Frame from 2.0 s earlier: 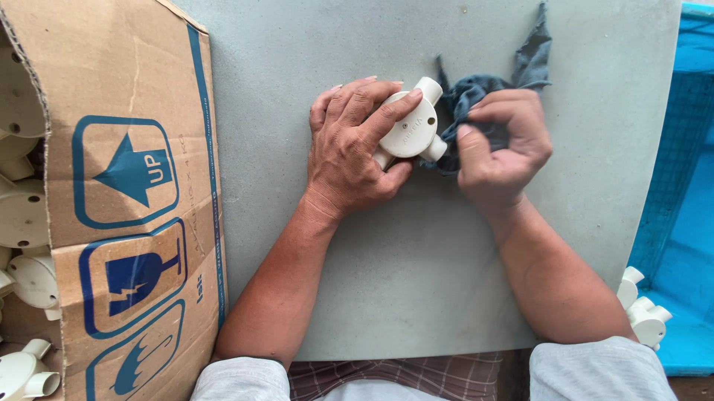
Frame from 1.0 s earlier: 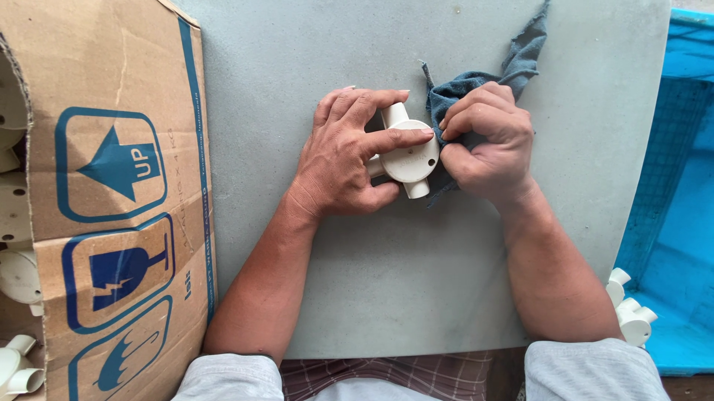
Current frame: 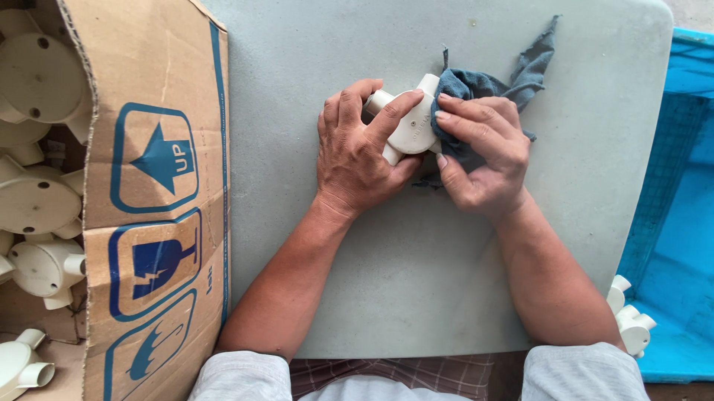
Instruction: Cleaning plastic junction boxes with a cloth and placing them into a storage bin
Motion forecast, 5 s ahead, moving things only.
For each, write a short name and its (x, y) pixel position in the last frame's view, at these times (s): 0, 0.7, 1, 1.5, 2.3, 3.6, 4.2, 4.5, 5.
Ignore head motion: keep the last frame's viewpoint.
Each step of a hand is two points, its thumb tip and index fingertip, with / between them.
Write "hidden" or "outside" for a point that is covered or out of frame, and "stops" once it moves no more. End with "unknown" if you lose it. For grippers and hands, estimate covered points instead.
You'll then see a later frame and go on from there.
white four-way junction box: (411, 123) (391, 99) (431, 125) (425, 134) (414, 139) (419, 128) stops
blue cleaning cloth: (474, 106) (481, 118) (491, 117) (483, 120) (475, 107) (469, 118) (474, 112) (481, 107) (482, 108)
left hand: (423, 150)/(417, 95) (417, 135)/(384, 76) (437, 162)/(422, 104) (417, 131)/(409, 90) (409, 184)/(423, 102) (415, 173)/(411, 103) (429, 167)/(403, 105) (428, 174)/(416, 102) (424, 175)/(422, 99)
right hand: (441, 150)/(439, 120) (460, 152)/(464, 144) (461, 146)/(477, 125) (452, 157)/(470, 150) (438, 135)/(434, 121) (416, 167)/(416, 168) (435, 147)/(435, 140) (449, 132)/(446, 124) (440, 137)/(438, 134)

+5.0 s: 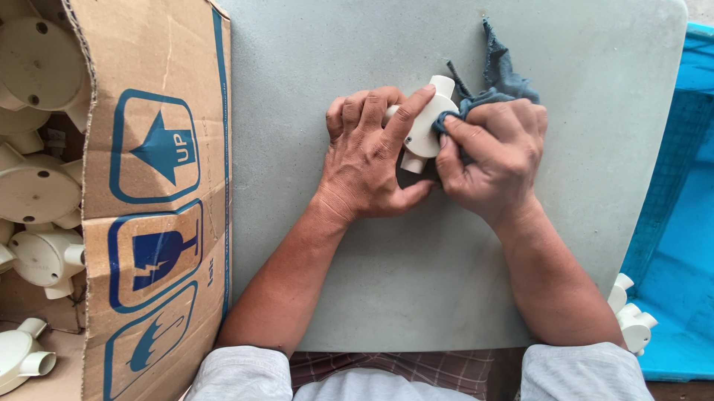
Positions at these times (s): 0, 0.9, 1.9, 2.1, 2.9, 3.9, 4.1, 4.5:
white four-way junction box: (427, 125) (417, 125) (425, 130) (424, 133) (406, 107) (415, 123) stops
blue cleaning cloth: (489, 102) (484, 101) (486, 103) (472, 112) (492, 113) (479, 112) (486, 107) (480, 108)
left hand: (427, 170)/(427, 92) (441, 172)/(416, 92) (430, 176)/(432, 97) (419, 176)/(435, 101) (446, 163)/(400, 77) (425, 154)/(416, 82) (429, 164)/(415, 83) (425, 164)/(418, 88)
right hand: (444, 132)/(443, 128) (436, 140)/(434, 137) (436, 142)/(432, 138) (419, 161)/(410, 155) (450, 148)/(459, 151) (425, 147)/(425, 147) (440, 134)/(440, 131) (430, 140)/(423, 131)

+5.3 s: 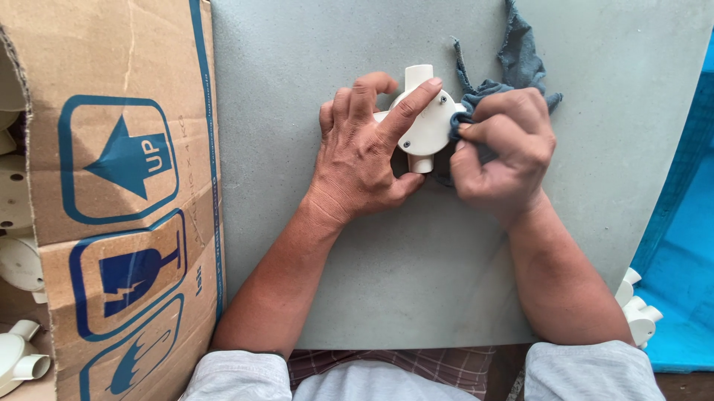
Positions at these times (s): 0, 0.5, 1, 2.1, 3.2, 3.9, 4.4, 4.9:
white four-way junction box: (422, 120) (419, 130) (403, 130) (403, 122) (414, 122) (412, 120) stops
left hand: (421, 170)/(429, 84) (405, 177)/(434, 97) (421, 163)/(432, 99) (420, 163)/(436, 97) (421, 160)/(445, 120) (427, 157)/(443, 121) (438, 157)/(442, 121) (437, 145)/(434, 140)
right hand: (466, 132)/(464, 134) (483, 138)/(483, 137) (460, 141)/(458, 145) (450, 152)/(435, 157) (474, 133)/(472, 134) (454, 138)/(446, 142) (452, 135)/(449, 142) (457, 134)/(456, 138)

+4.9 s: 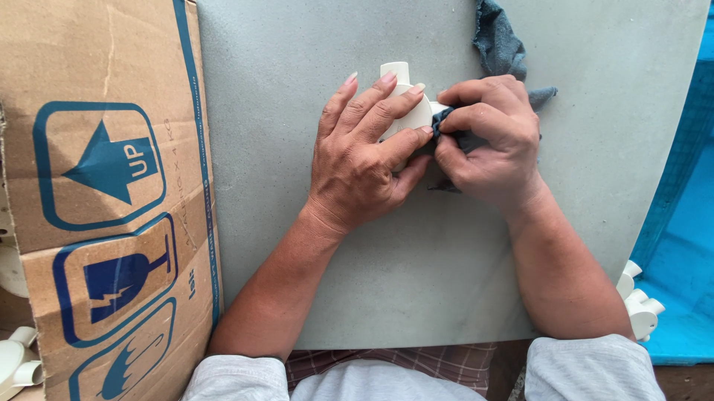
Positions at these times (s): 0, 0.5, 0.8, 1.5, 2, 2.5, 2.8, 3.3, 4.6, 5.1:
white four-way junction box: (400, 114) (397, 110) (398, 107) (400, 106) (398, 113) (401, 117) (395, 110) (399, 114) (404, 110) (413, 106)
blue cleaning cloth: (494, 89) (482, 90) (480, 91) (485, 91) (484, 93) (482, 112) (478, 112) (484, 95) (487, 88) (475, 127)
left hand: (427, 142)/(424, 137) (399, 148)/(421, 139) (417, 146)/(435, 127) (423, 157)/(436, 98) (428, 149)/(437, 113) (420, 157)/(434, 115) (403, 140)/(428, 122) (428, 156)/(428, 113) (418, 154)/(430, 108) (410, 160)/(414, 94)
right hand: (448, 130)/(447, 134) (446, 139)/(437, 141) (445, 139)/(439, 144) (437, 135)/(430, 141) (437, 123)/(443, 129) (447, 137)/(435, 115) (454, 139)/(448, 114) (444, 139)/(446, 140) (440, 153)/(434, 158) (455, 159)/(466, 63)

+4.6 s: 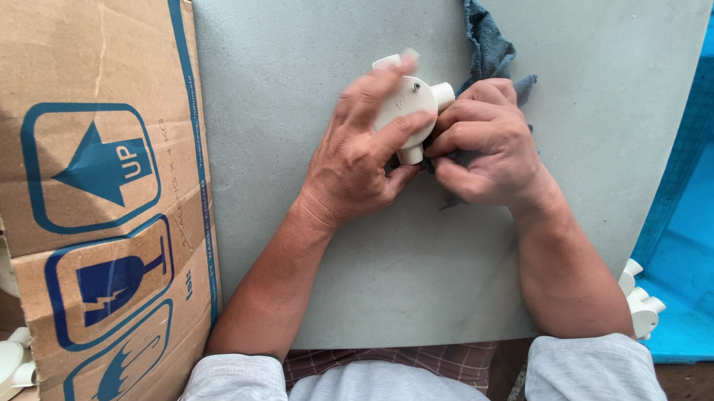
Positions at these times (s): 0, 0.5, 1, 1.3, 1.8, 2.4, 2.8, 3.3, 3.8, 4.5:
white four-way junction box: (403, 110) (412, 106) (447, 168) (511, 250) outside outside outside (663, 264) (602, 234) (568, 226)
blue cleaning cloth: (486, 87) (473, 131) stops
left hand: (417, 154)/(429, 108) (409, 160)/(412, 94) (453, 241)/(445, 126) (514, 324)/(512, 235) outside outside outside (655, 269)/(677, 249) (603, 235)/(604, 225) (565, 217)/(560, 215)
right hand: (439, 153)/(433, 158) (454, 160)/(465, 63) (463, 210)/(481, 133) (526, 293)/(561, 224) (700, 379)/outside outside outside (666, 290)/(693, 263) (607, 253)/(616, 233) (585, 249)/(583, 227)

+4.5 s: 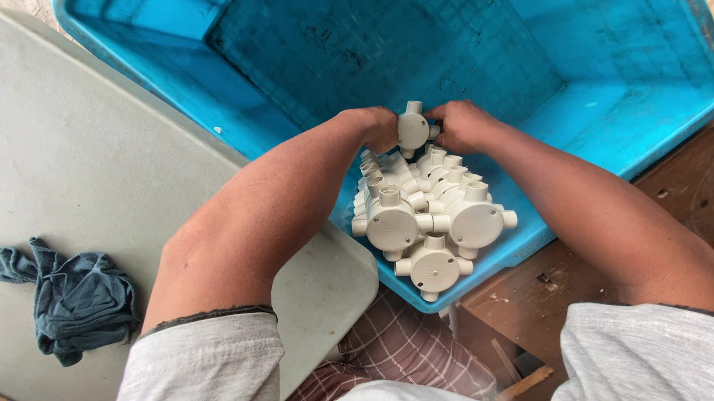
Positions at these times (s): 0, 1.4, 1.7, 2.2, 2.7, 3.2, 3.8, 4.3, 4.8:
left hand: (385, 137)/(396, 128) (372, 259)/(371, 226) (372, 266)/(371, 241) (351, 339)/(347, 317) outside outside outside outside outside
right hand: (438, 139)/(423, 118) (421, 249)/(413, 220) (419, 236)/(408, 217) (386, 331)/(377, 319) outside outside outside outside outside

